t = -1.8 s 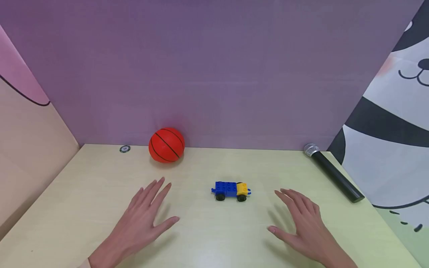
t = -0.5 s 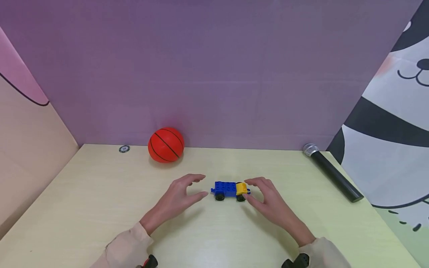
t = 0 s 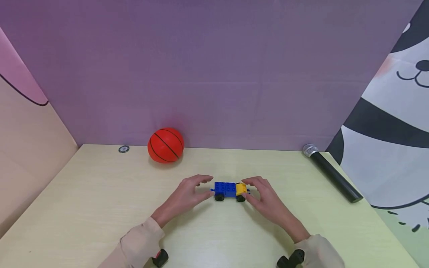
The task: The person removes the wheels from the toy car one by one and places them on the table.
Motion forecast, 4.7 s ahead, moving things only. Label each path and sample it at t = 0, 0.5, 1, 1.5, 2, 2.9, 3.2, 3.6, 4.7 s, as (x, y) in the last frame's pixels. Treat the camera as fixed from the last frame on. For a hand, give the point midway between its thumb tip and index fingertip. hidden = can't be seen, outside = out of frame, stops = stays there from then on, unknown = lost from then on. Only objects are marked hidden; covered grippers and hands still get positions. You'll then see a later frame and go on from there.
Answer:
blue and yellow toy car: (230, 191) (230, 191) (230, 191) (230, 190) (230, 190) (229, 188) (229, 187) (228, 188) (220, 199)
black toy wheel: (219, 197) (219, 197) (220, 197) (219, 197) (219, 196) (218, 195) (217, 195) (216, 196) (214, 213)
left hand: (221, 183) (224, 183) (225, 185) (225, 185) (225, 184) (224, 182) (223, 182) (223, 179) (233, 189)
right hand: (249, 187) (248, 186) (248, 186) (248, 186) (248, 187) (247, 186) (248, 186) (247, 186) (240, 190)

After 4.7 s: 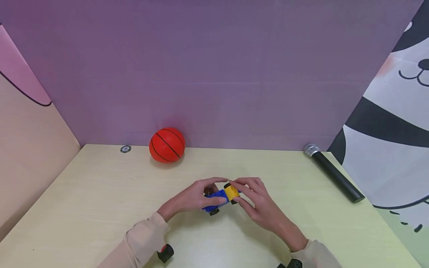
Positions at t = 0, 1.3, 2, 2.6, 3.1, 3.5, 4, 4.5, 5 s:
blue and yellow toy car: (221, 198) (222, 203) (222, 204) (222, 203) (222, 204) (223, 204) (223, 203) (225, 205) (226, 206)
black toy wheel: (235, 201) (232, 190) (232, 191) (232, 191) (232, 192) (233, 191) (233, 189) (234, 191) (236, 192)
black toy wheel: (214, 212) (228, 216) (229, 216) (229, 216) (229, 216) (231, 216) (231, 215) (233, 217) (233, 219)

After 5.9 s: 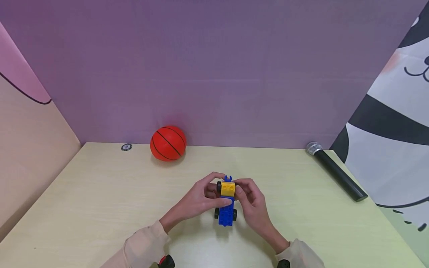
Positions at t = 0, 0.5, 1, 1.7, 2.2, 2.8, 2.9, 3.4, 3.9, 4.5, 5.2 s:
blue and yellow toy car: (227, 202) (227, 203) (228, 205) (227, 206) (226, 207) (224, 203) (224, 203) (222, 203) (221, 202) stops
black toy wheel: (237, 187) (236, 188) (238, 190) (238, 192) (237, 192) (239, 187) (240, 186) (243, 187) (244, 186) (248, 182) (251, 180)
left hand: (237, 187) (237, 188) (239, 189) (238, 192) (238, 191) (235, 187) (234, 187) (232, 186) (230, 186) stops
right hand: (242, 184) (242, 186) (243, 188) (243, 190) (243, 189) (244, 184) (245, 185) (247, 185) (248, 185) (253, 181) (256, 180)

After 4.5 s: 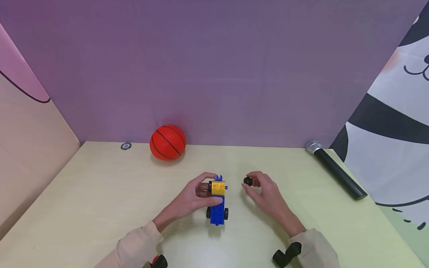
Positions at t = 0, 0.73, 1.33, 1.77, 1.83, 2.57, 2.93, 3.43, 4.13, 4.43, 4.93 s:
right hand: (252, 180) (255, 179) (258, 176) (260, 175) (260, 175) (259, 175) (258, 174) (260, 173) (254, 181) (242, 193) (233, 202)

